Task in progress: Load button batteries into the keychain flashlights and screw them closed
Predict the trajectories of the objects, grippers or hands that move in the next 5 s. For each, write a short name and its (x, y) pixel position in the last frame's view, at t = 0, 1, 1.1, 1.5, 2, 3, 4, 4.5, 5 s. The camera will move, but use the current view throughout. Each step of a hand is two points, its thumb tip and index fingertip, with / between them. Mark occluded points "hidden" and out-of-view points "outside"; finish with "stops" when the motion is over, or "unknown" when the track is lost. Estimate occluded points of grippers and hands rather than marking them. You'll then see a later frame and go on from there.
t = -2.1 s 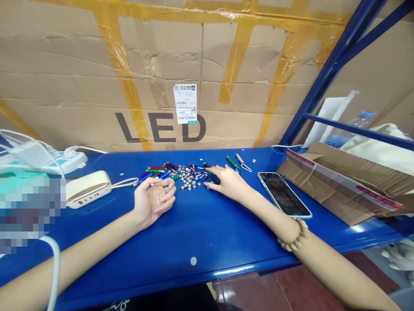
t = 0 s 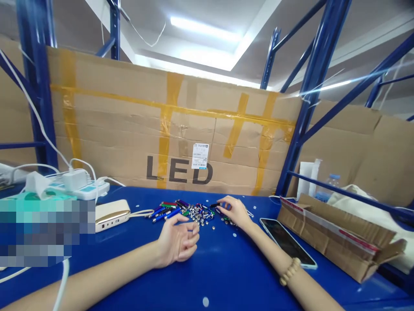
black keychain flashlight: (215, 206) (236, 197) (235, 201) (202, 226) (193, 232) (198, 232) (197, 227) (194, 223) (193, 219)
left hand: (192, 217)/(193, 231) (199, 214)/(202, 223) (201, 215)/(203, 220) (213, 229)/(203, 242) (201, 220)/(199, 230) (206, 237)/(199, 244) (207, 229)/(196, 240) (204, 225)/(194, 235) (202, 221)/(194, 231)
right hand: (219, 206)/(217, 203) (240, 188)/(238, 189) (237, 190)/(233, 191) (208, 223)/(203, 220) (231, 228)/(234, 224) (206, 228)/(203, 224) (212, 228)/(210, 227) stops

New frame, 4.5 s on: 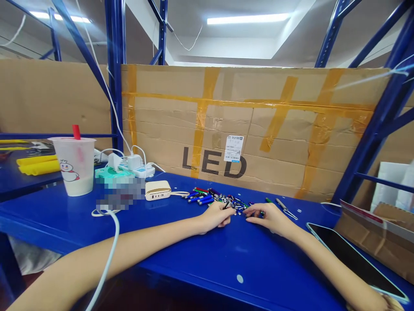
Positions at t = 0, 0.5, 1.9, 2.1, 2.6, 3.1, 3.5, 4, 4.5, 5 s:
black keychain flashlight: (228, 206) (227, 202) hidden hidden hidden hidden hidden (216, 199) (211, 198) (215, 200)
left hand: (237, 210)/(228, 217) (236, 206)/(227, 213) (236, 192)/(220, 206) (237, 192)/(220, 208) (239, 194)/(220, 207) (237, 192)/(218, 211) (239, 198)/(219, 215) (222, 183)/(212, 203) (219, 190)/(207, 203) (222, 194)/(214, 203)

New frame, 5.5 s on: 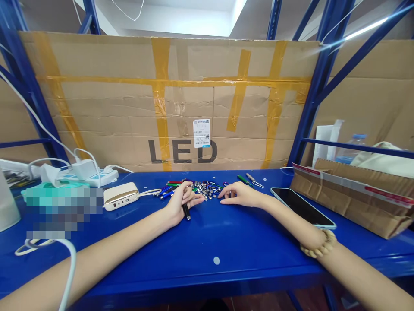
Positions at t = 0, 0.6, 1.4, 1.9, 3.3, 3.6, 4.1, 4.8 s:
black keychain flashlight: (186, 210) (186, 211) (193, 226) (192, 227) (195, 201) (195, 203) (188, 207) (188, 208)
left hand: (193, 183)/(184, 197) (192, 183)/(184, 198) (202, 189)/(183, 208) (203, 191)/(186, 210) (208, 204)/(199, 195) (209, 203)/(199, 196) (196, 190)/(184, 200) (195, 189)/(182, 199)

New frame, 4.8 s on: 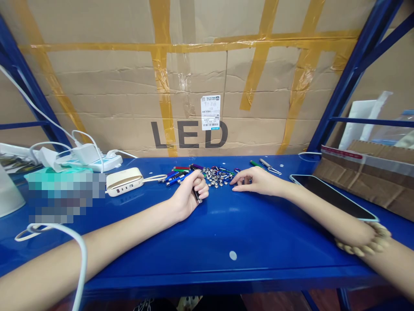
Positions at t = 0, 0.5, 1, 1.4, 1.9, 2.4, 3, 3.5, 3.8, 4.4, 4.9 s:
right hand: (233, 190)/(230, 186) (233, 190)/(231, 186) (233, 190)/(231, 186) (246, 149)/(263, 168) (258, 144)/(272, 170) (257, 145)/(274, 173) (259, 145)/(276, 172) (252, 149)/(269, 172) (235, 176)/(242, 167) (234, 177)/(237, 167) (233, 178)/(240, 169)

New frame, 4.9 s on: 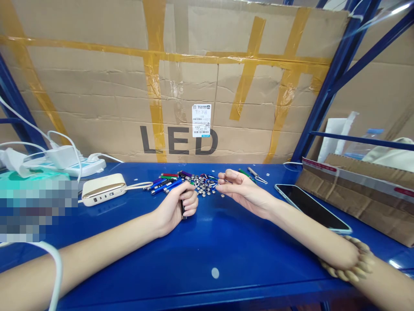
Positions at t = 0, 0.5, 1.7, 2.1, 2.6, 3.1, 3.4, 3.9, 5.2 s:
right hand: (218, 189)/(226, 180) (221, 180)/(228, 178) (219, 192)/(233, 183) (218, 191)/(234, 183) (218, 193)/(234, 183) (218, 187)/(232, 184) (217, 197)/(228, 184) (215, 202)/(223, 187) (235, 205)/(241, 186)

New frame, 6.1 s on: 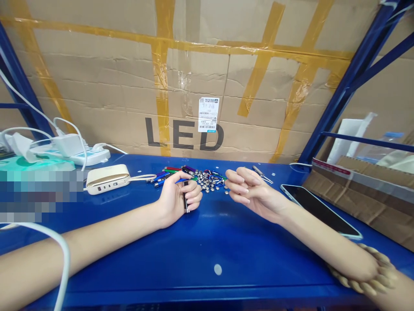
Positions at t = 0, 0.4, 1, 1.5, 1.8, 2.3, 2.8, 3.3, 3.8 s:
black keychain flashlight: (186, 199) (186, 199) (187, 198) (186, 202) (187, 207) (188, 207) (189, 206) (188, 205) (199, 202)
left hand: (194, 176)/(179, 188) (192, 176)/(179, 188) (192, 176)/(179, 189) (189, 176)/(176, 189) (192, 178)/(180, 192) (194, 179)/(182, 191) (193, 178)/(182, 191) (192, 177)/(181, 190) (219, 207)/(205, 194)
right hand: (243, 202)/(256, 185) (243, 202)/(254, 185) (234, 189)/(226, 195) (221, 194)/(219, 192) (222, 193)/(221, 192) (223, 193)/(224, 192) stops

